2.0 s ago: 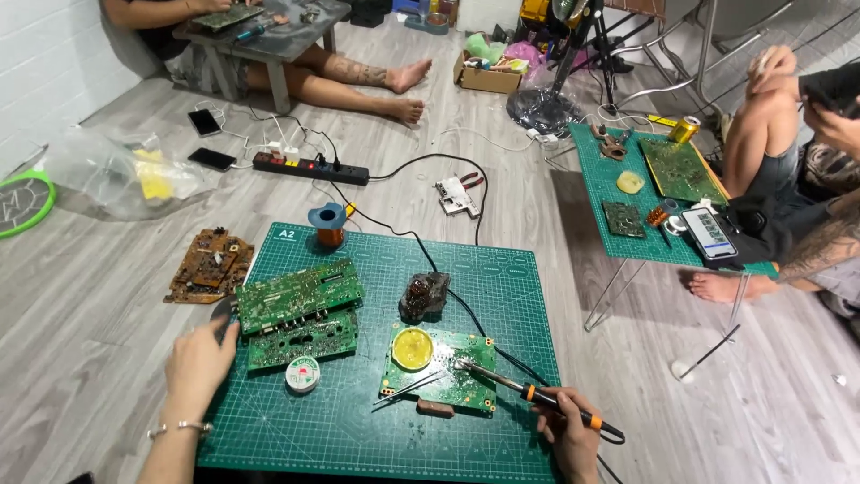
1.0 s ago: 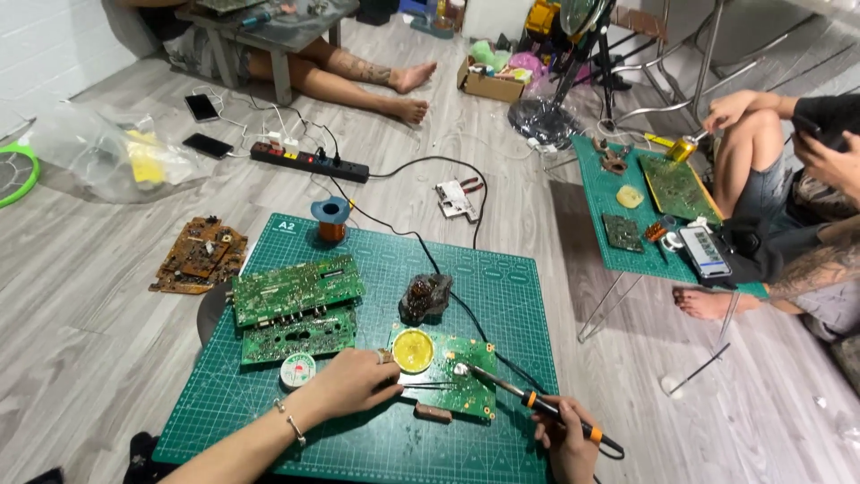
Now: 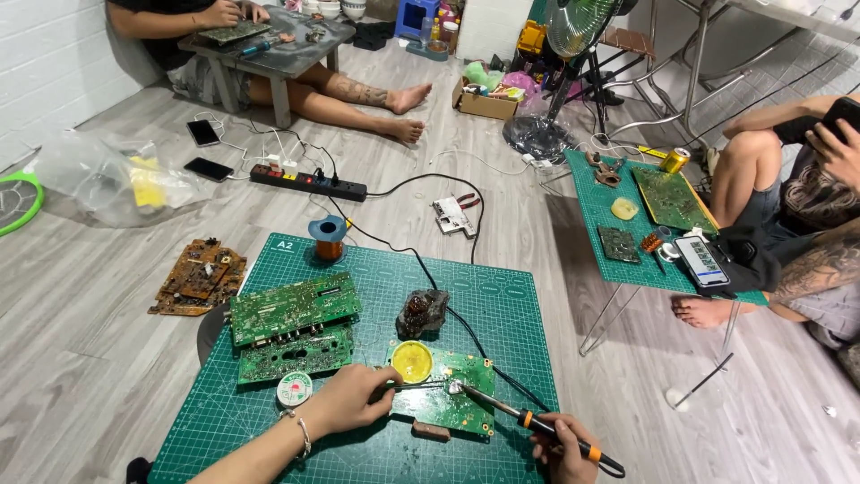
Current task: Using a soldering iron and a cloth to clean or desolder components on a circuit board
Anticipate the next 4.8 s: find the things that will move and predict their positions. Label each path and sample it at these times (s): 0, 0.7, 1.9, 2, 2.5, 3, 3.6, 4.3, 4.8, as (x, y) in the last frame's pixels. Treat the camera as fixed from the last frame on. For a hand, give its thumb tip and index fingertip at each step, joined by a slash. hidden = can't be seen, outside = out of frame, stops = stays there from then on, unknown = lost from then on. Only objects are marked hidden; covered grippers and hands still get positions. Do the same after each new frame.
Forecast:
left hand: (390, 396)/(397, 388) (391, 394)/(401, 386) (388, 395)/(397, 389) (388, 395)/(397, 389) (389, 394)/(397, 388) (388, 392)/(396, 388) (388, 393)/(395, 388) (389, 390)/(395, 385) (393, 396)/(377, 378)

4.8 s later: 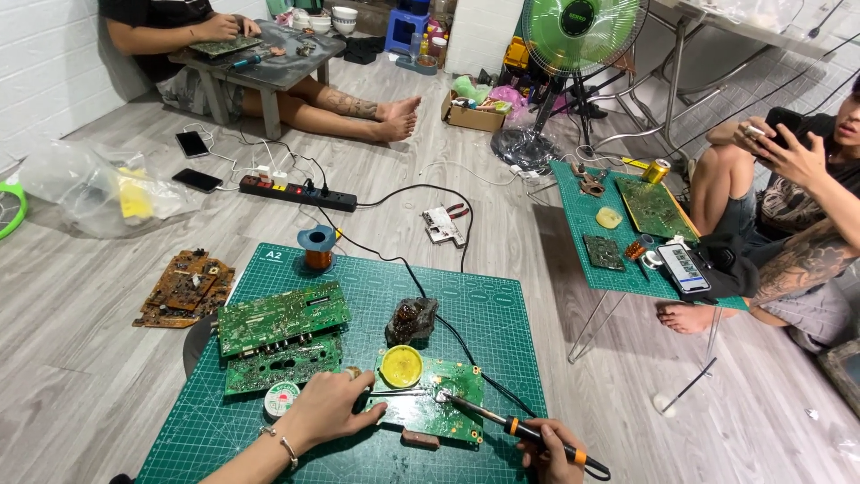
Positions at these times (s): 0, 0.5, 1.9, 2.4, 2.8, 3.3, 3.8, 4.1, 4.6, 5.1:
left hand: (383, 403)/(367, 386) outside/(411, 422) outside unknown

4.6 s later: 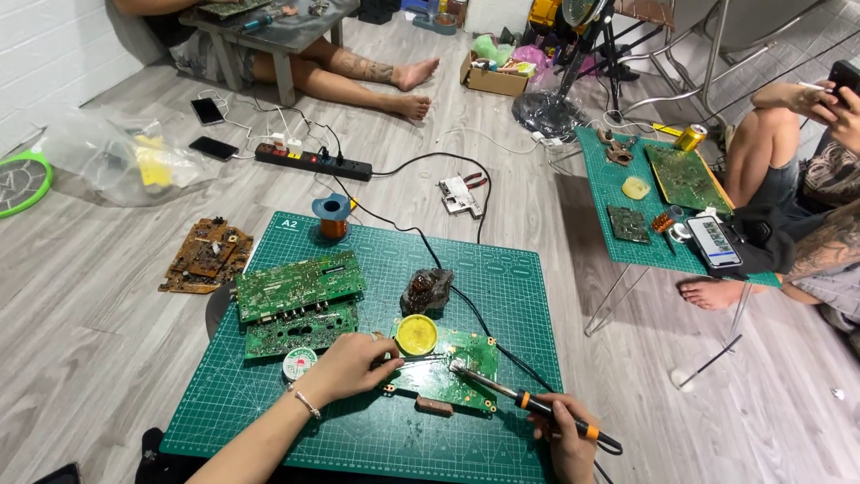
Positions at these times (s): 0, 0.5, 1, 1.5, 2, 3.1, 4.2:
left hand: (399, 363)/(391, 361) (400, 369)/(393, 367) (400, 369)/(394, 366) (400, 368)/(394, 366) (400, 369)/(394, 365) (401, 370)/(394, 368) (402, 375)/(405, 371)

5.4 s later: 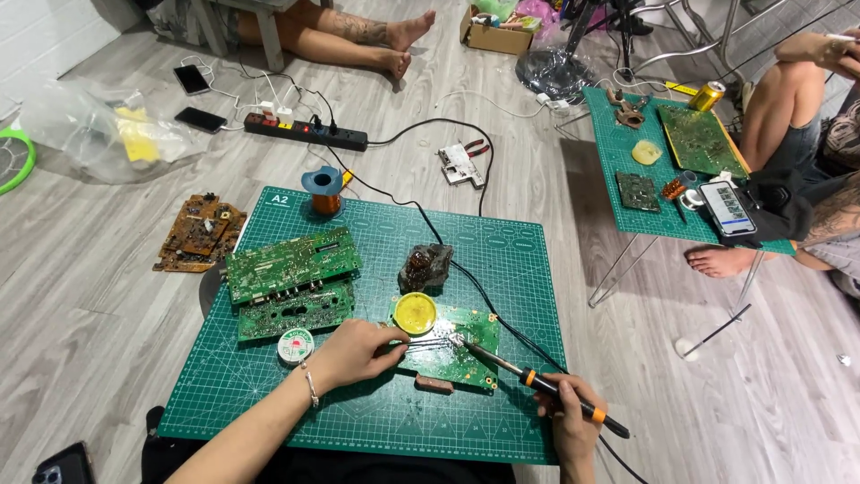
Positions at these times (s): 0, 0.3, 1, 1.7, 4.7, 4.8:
black and orange soldering iron: (540, 384) (542, 383) (541, 392) (542, 396) (555, 407) (553, 407)
left hand: (401, 350)/(404, 345) (397, 349)/(401, 342) (395, 349)/(397, 347) (396, 351)/(398, 347) (449, 438)/(518, 468) (406, 395)/(473, 439)
right hand: (565, 383)/(547, 378) (565, 382)/(547, 377) (570, 391)/(551, 386) (567, 394)/(549, 391) (584, 404)/(567, 404) (584, 403)/(565, 402)

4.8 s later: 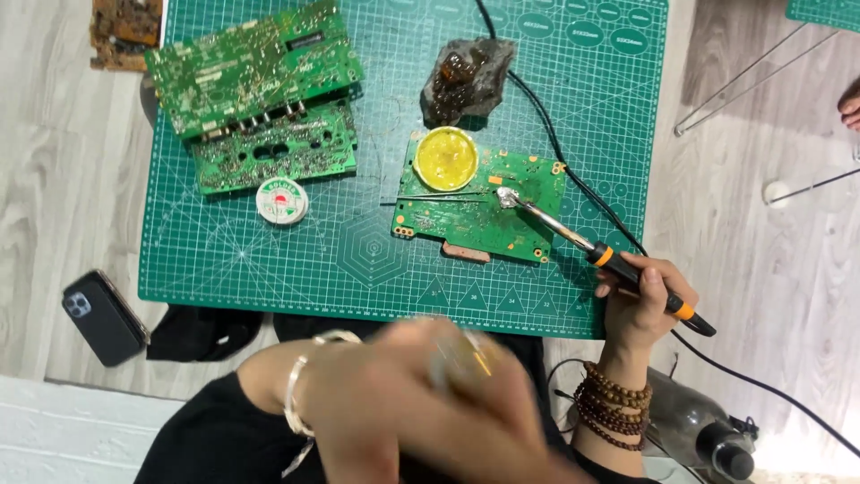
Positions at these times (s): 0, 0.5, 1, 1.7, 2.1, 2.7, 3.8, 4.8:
metal tweezers: (434, 198) (434, 198) (435, 195) (451, 206) (453, 204) (453, 204) (481, 216) (475, 215)
left hand: outside/(531, 477) (425, 233)/(433, 223) (408, 207)/(405, 192) (416, 213)/(423, 211) (414, 210)/(422, 207) (412, 205)/(425, 206) (445, 214)/(449, 210) (432, 214)/(442, 217)
right hand: (655, 267)/(625, 256) (635, 259)/(612, 251) (650, 257)/(624, 247) (648, 255)/(623, 247) (647, 255)/(622, 245) (647, 254)/(620, 246) (661, 256)/(632, 246) (656, 265)/(629, 256)

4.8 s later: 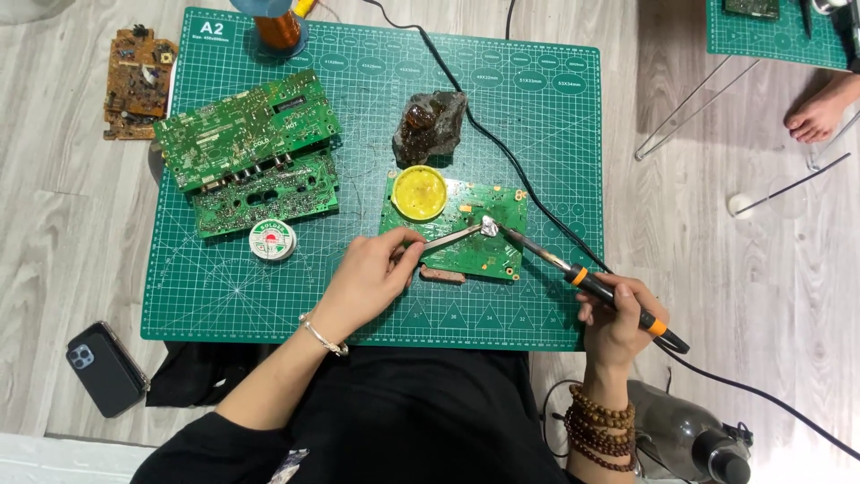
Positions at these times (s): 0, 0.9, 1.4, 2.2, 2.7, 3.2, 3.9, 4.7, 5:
black and orange soldering iron: (589, 282) (598, 281) (597, 283) (566, 289) (565, 297) (567, 294) (570, 295) (564, 294) (562, 297)
metal tweezers: (445, 239) (457, 235) (459, 240) (438, 245) (438, 244) (420, 243) (411, 255) (346, 268) (350, 268)
left hand: (415, 246)/(426, 249) (432, 247)/(436, 235) (435, 258)/(446, 241) (418, 257)/(427, 241) (409, 257)/(416, 247) (387, 260)/(394, 252) (372, 272)/(369, 265) (313, 307)/(292, 324) (247, 403)/(232, 395)
right hand: (623, 282)/(600, 276) (637, 284)/(611, 277) (637, 286)/(611, 278) (601, 292)/(579, 279) (595, 302)/(575, 289) (596, 303)/(576, 286) (595, 305)/(583, 287) (589, 306)/(576, 286) (585, 308)/(574, 288)

